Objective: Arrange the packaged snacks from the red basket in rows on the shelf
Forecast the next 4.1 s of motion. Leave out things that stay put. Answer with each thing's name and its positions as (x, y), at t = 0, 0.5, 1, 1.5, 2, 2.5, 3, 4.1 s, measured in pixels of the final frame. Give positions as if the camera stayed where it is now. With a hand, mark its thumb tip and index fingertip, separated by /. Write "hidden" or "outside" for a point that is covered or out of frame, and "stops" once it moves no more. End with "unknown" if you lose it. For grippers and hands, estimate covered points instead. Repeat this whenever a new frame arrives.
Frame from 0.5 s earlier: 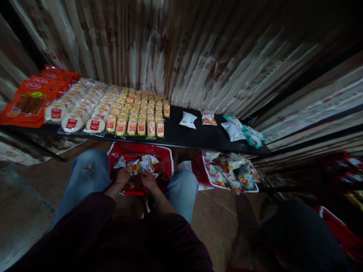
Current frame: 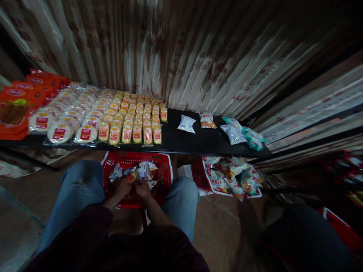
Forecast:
small yellow cake packet with red label: (132, 177) (134, 175) (133, 178) (134, 179) (130, 184) (128, 179) (126, 179) (136, 179)
left hand: (129, 183)/(130, 181) (132, 180)/(130, 173) (130, 190)/(131, 178) (132, 190)/(130, 181) (123, 185)/(125, 180) (125, 180)/(123, 177) (128, 182)/(126, 178) (136, 182)/(134, 175)
right hand: (134, 183)/(133, 184) (136, 179)/(134, 179) (134, 183)/(134, 179) (137, 181)/(137, 178) (137, 178)/(138, 175) (133, 183)/(134, 180) (129, 187)/(130, 182) (142, 180)/(140, 177)

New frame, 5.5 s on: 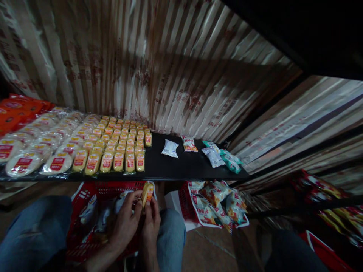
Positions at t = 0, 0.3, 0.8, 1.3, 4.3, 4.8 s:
small yellow cake packet with red label: (148, 193) (152, 182) (157, 172) (160, 162) (152, 145) (150, 143)
left hand: (140, 200)/(143, 195) (144, 192)/(148, 184) (151, 185)/(155, 176) (155, 175)/(157, 165) (156, 147)/(158, 141) (156, 146)/(158, 141)
right hand: (148, 202)/(148, 196) (153, 190)/(153, 184) (159, 177)/(160, 173) (160, 166)/(160, 162) unknown

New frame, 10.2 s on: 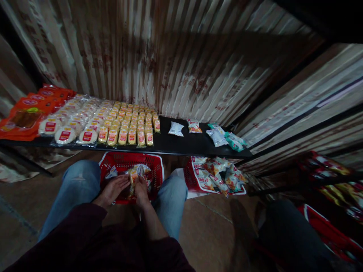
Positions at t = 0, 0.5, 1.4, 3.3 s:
small yellow cake packet with red label: (134, 177) (141, 173) (160, 159) (158, 128)
left hand: (124, 179)/(125, 176) (136, 180)/(137, 174) (155, 168)/(157, 163) (172, 133)/(172, 131)
right hand: (136, 177)/(132, 177) (143, 176)/(141, 172) (158, 164)/(162, 158) (152, 135)/(151, 131)

